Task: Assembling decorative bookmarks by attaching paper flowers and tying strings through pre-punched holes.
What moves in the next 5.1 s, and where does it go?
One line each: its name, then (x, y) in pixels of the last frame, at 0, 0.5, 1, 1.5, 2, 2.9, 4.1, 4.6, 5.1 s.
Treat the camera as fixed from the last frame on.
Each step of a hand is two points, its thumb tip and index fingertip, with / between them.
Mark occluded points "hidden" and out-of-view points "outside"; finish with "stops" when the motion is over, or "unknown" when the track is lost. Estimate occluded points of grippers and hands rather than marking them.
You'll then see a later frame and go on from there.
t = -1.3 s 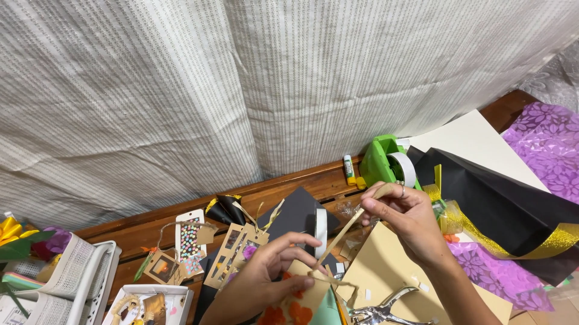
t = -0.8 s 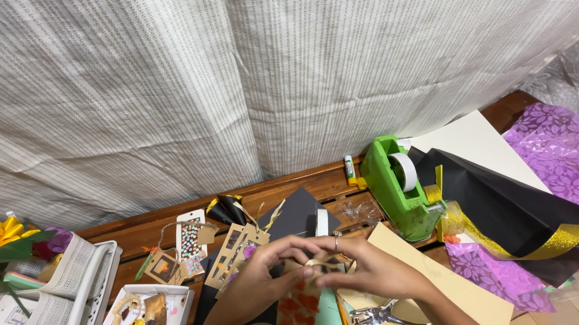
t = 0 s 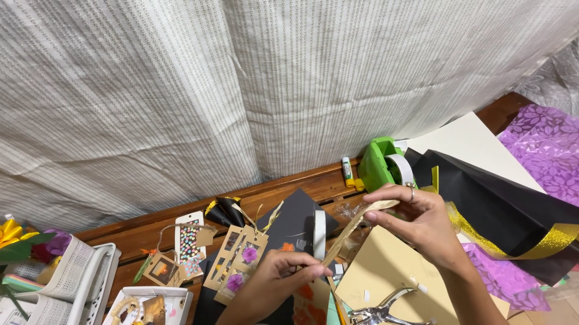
tan bookmark with orange flowers: (310, 302) (323, 309) (321, 302) (303, 282) (317, 291) (321, 283) (316, 291) stops
tan raffia string: (346, 233) (359, 235) (333, 220) (292, 222) (317, 238) (323, 245) (332, 231) (326, 239) (332, 238)
left hand: (324, 268)/(334, 275) (342, 287)/(342, 290) (325, 268)/(327, 270) (296, 238)/(299, 231) (316, 254)/(319, 247) (320, 268)/(320, 243) (322, 235)/(329, 231) (322, 238)/(329, 224) (335, 243)/(333, 235)
right hand: (369, 217)/(365, 202) (380, 205)/(380, 199) (400, 200)/(399, 170) (369, 210)/(359, 200) (328, 237)/(316, 217) (365, 221)/(356, 213) unknown

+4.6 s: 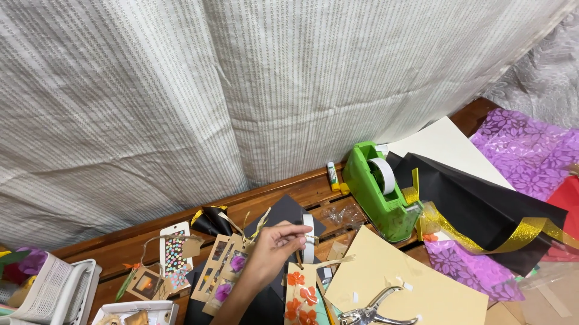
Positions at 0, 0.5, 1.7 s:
left hand: (305, 241)/(312, 228) (318, 246)/(316, 238) (325, 243)/(326, 245)

